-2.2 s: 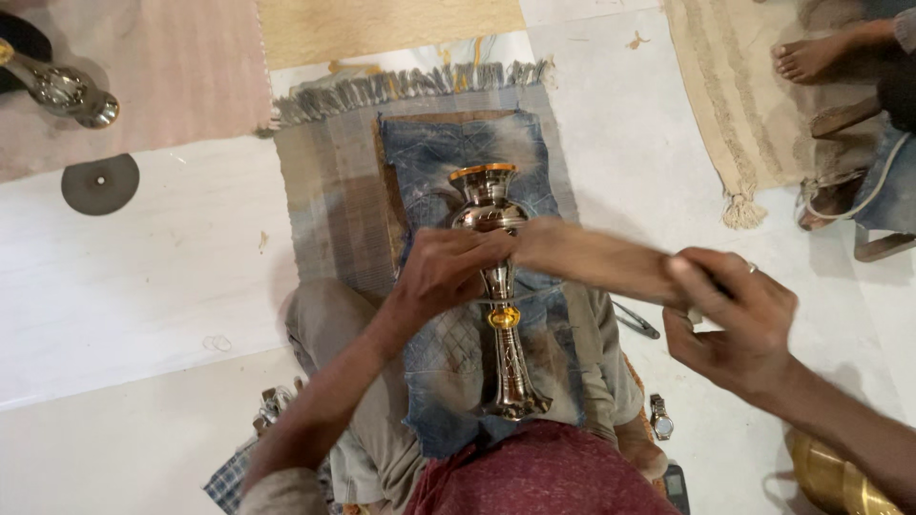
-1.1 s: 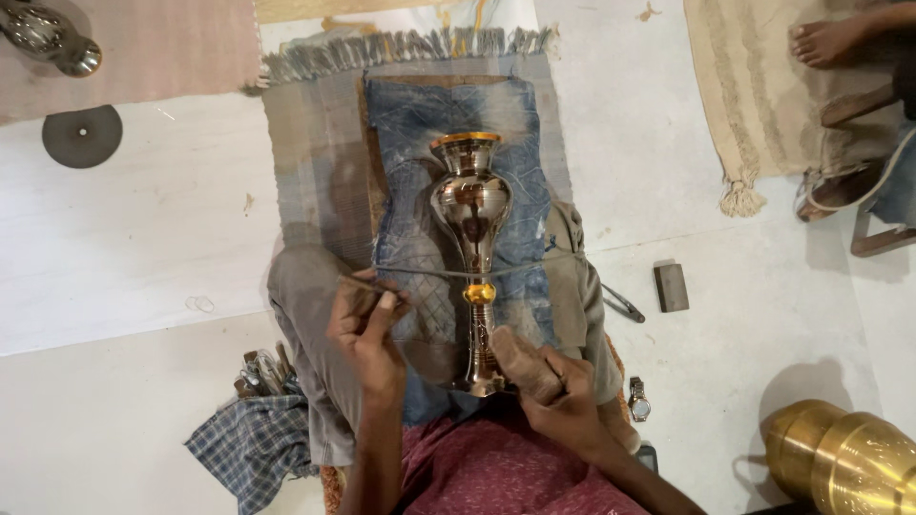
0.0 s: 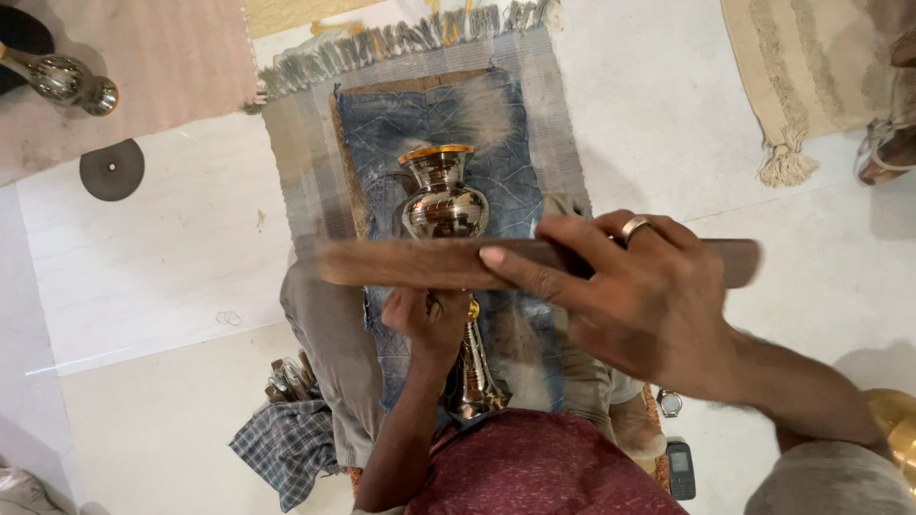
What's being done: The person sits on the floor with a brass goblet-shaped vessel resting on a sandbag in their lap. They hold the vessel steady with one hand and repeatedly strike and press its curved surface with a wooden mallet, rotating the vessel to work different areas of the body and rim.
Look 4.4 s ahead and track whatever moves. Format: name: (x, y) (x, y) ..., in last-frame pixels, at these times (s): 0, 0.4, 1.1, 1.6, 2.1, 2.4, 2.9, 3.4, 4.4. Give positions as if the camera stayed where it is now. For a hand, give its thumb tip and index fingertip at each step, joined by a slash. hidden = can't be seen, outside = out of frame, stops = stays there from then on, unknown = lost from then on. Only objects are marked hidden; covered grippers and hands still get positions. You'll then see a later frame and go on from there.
wooden mallet stick: (541, 263) (555, 249) (570, 260) (592, 286) (560, 236) (568, 233) (627, 270) (613, 238) (514, 186)
shiny metal vase with gold rim: (458, 289) (456, 284) (449, 280) (452, 283) (464, 280) (472, 279) (482, 278) (494, 271) (490, 268)
small metal chisel: hidden hidden (479, 235) (489, 251) (493, 249) (495, 248) (498, 246) (482, 242) (450, 234)
left hand: (439, 269)/(431, 258) (440, 276)/(439, 258) (440, 251)/(482, 224) (449, 255)/(486, 243) (455, 269)/(470, 232) (461, 274)/(465, 227) (472, 249)/(503, 240) (467, 252)/(487, 226) (445, 255)/(435, 222)
right hand: (572, 274)/(500, 254) (587, 270)/(521, 223) (588, 317)/(586, 247) (591, 325)/(608, 283) (602, 276)/(567, 214) (604, 275)/(556, 199) (648, 313)/(650, 253) (663, 273)/(618, 227) (565, 217)/(440, 165)

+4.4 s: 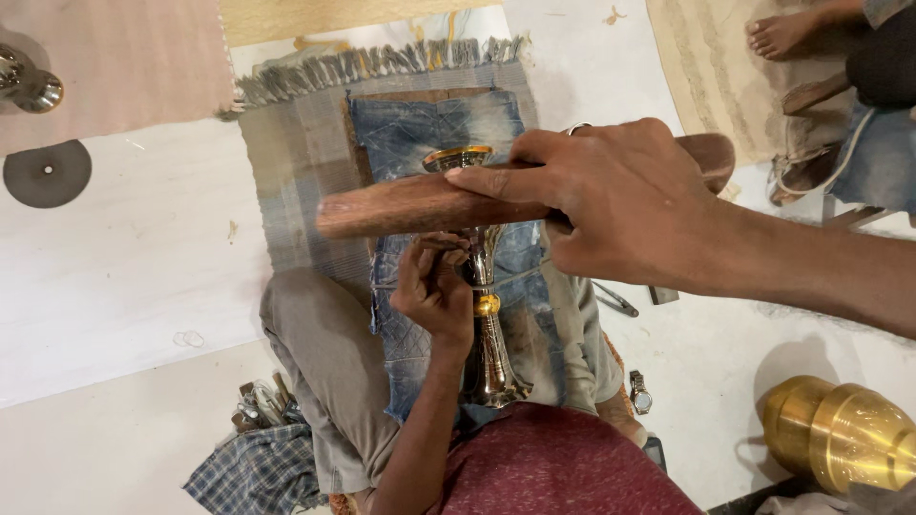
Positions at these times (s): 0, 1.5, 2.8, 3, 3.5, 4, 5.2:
wooden mallet stick: (527, 189) (549, 238) (547, 282) (564, 289) (582, 276) (548, 225) (560, 163)
shiny metal vase with gold rim: (481, 276) (463, 285) (457, 284) (462, 283) (469, 284) (472, 283) (463, 282)
small metal chisel: (444, 243) hidden (480, 245) (488, 251) hidden hidden (444, 190)
left hand: (437, 264)/(430, 230) (430, 261)/(425, 254) (438, 245)/(485, 229) (458, 249)/(492, 242) (454, 250)/(492, 244) (443, 265)/(454, 239) (432, 200)/(435, 169)
right hand: (571, 218)/(457, 169) (559, 257)/(490, 234) (569, 332)/(567, 268) (580, 335)/(590, 277) (610, 307)/(626, 261) (613, 246)/(554, 205) (593, 222)/(570, 150)

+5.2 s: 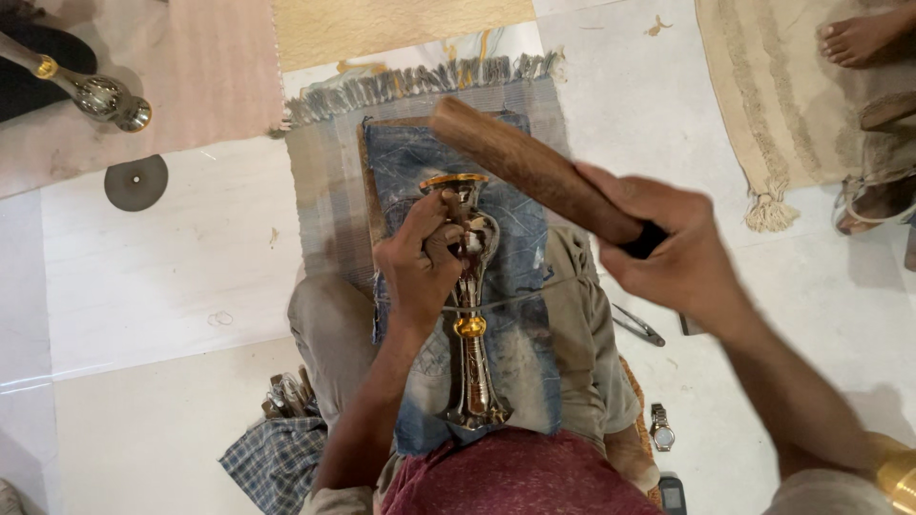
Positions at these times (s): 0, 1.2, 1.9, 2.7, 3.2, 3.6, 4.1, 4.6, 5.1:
wooden mallet stick: (565, 187) (599, 223) (559, 165) (561, 197) (593, 214) (594, 213) (594, 273) (579, 318) (563, 196)
small metal chisel: (454, 209) (461, 201) (455, 214) (452, 214) (468, 221) (481, 225) (496, 231) (443, 211) (444, 229)
left hand: (442, 218)/(444, 189) (443, 210)/(447, 172) (441, 224)/(445, 204) (450, 222)/(447, 207) (432, 242)/(439, 224) (449, 246)/(464, 205) (460, 244)/(506, 221) (442, 212)/(458, 191) (431, 237)/(433, 209)
right hand: (601, 247)/(572, 176) (635, 270)/(595, 193) (614, 198)/(511, 129) (606, 249)/(565, 172) (597, 230)/(535, 186) (614, 250)/(579, 194) (601, 322)/(612, 266) (571, 371)/(593, 311) (620, 240)/(574, 169)

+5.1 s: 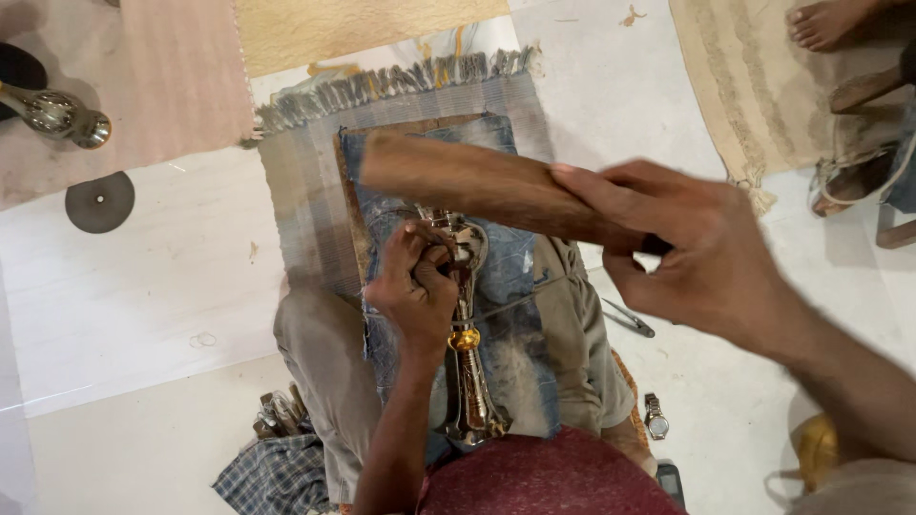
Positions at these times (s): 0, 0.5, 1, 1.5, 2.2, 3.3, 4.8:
wooden mallet stick: (551, 200) (569, 207) (605, 213) (613, 216) (567, 317) (606, 236) (590, 319)
small metal chisel: (431, 236) (443, 235) (455, 234) (466, 233) (484, 244) hidden (487, 258)
left hand: (419, 246)/(418, 217) (429, 257)/(424, 231) (445, 255)/(442, 222) (442, 253)/(465, 213) (474, 242)/(499, 228) (441, 277)/(432, 256) (449, 262)/(500, 249)
right hand: (610, 240)/(562, 172) (598, 234)/(479, 188) (637, 243)/(554, 194) (631, 287)/(644, 205) (569, 374)/(584, 314) (592, 253)/(481, 229) (571, 352)/(604, 309)

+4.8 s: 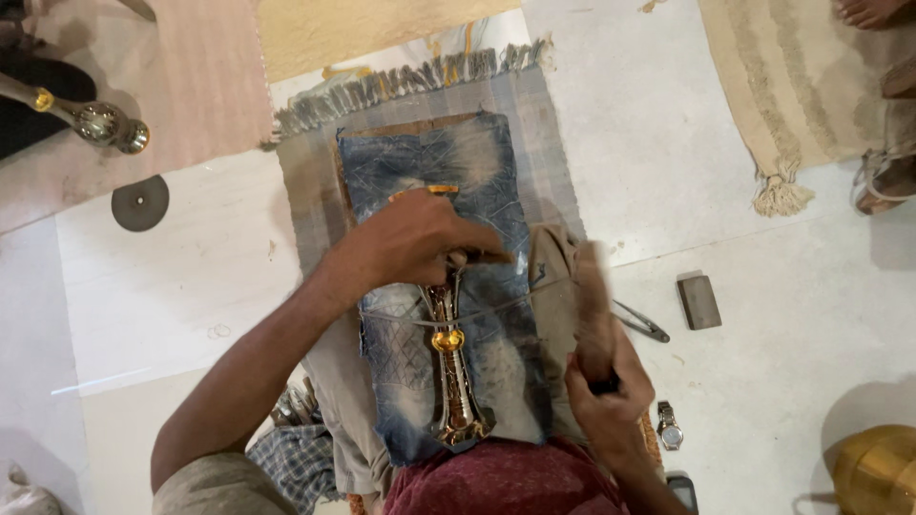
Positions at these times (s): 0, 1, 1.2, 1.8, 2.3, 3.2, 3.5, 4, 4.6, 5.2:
wooden mallet stick: (595, 322) (585, 242) (593, 210) (535, 156) (557, 153) (609, 260) (612, 277) (612, 193) (592, 191) (586, 219)
shiny metal vase with gold rim: (444, 313) (473, 304) (475, 301) (477, 300) (471, 298) (465, 305) (469, 305) (477, 297) (475, 299) (460, 303)
small metal chisel: (490, 257) (454, 210) (462, 209) (430, 228) (436, 212) (470, 232) (481, 238) (462, 238) (440, 239) (460, 245)
left hand: (452, 261)/(501, 249) (438, 217)/(454, 195) (432, 218)/(457, 193) (432, 236)/(433, 223) (427, 217)/(432, 202) (459, 248)/(472, 223) (449, 250)/(478, 233) (435, 242)/(432, 212) (431, 244)/(433, 225) (430, 242)/(442, 212)
right hand: (576, 354)/(609, 312) (608, 295)/(604, 231) (641, 246)/(605, 199) (596, 205)/(475, 147) (591, 191)/(488, 126) (636, 289)/(601, 240) (640, 323)/(621, 264) (625, 220)/(515, 175) (601, 230)/(493, 175) (604, 243)/(547, 187)

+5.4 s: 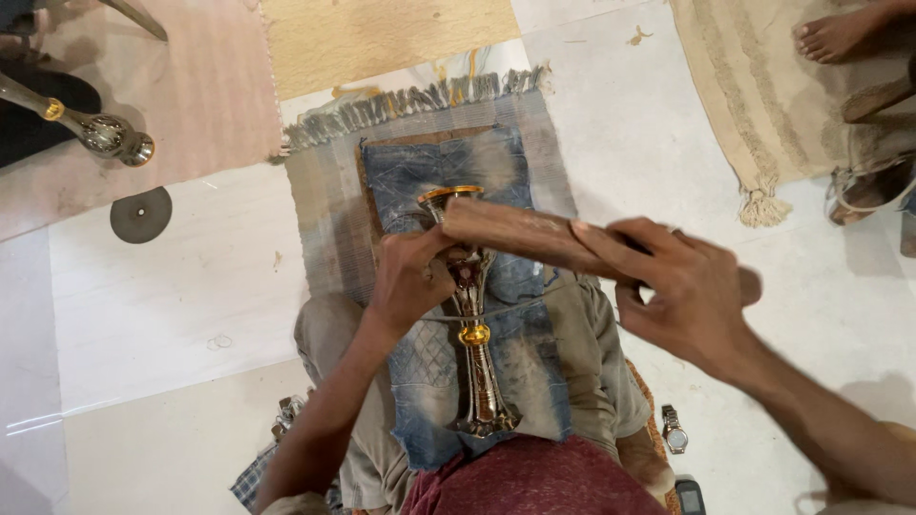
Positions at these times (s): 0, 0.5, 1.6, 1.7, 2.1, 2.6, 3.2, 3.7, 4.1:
wooden mallet stick: (598, 250) (600, 322) (617, 239) (564, 231) (565, 237) (545, 235) (599, 277) (610, 341) (579, 374)
small metal chisel: (477, 254) (492, 259) hidden hidden hidden hidden hidden (505, 277) hidden
left hand: (449, 253)/(467, 226) (463, 260)/(496, 255) (458, 263)/(466, 243) (456, 262)/(460, 238) (447, 261)/(450, 241) (439, 272)/(449, 247) (447, 273)/(461, 246) (484, 264)/(518, 273) (486, 258)/(516, 259)
right hand: (620, 282)/(590, 219) (604, 342)/(624, 305) (631, 258)/(534, 217) (614, 254)/(514, 212) (607, 260)/(522, 210) (585, 255)/(528, 225) (618, 316)/(592, 259) (599, 372)/(616, 341) (569, 398)/(596, 361)

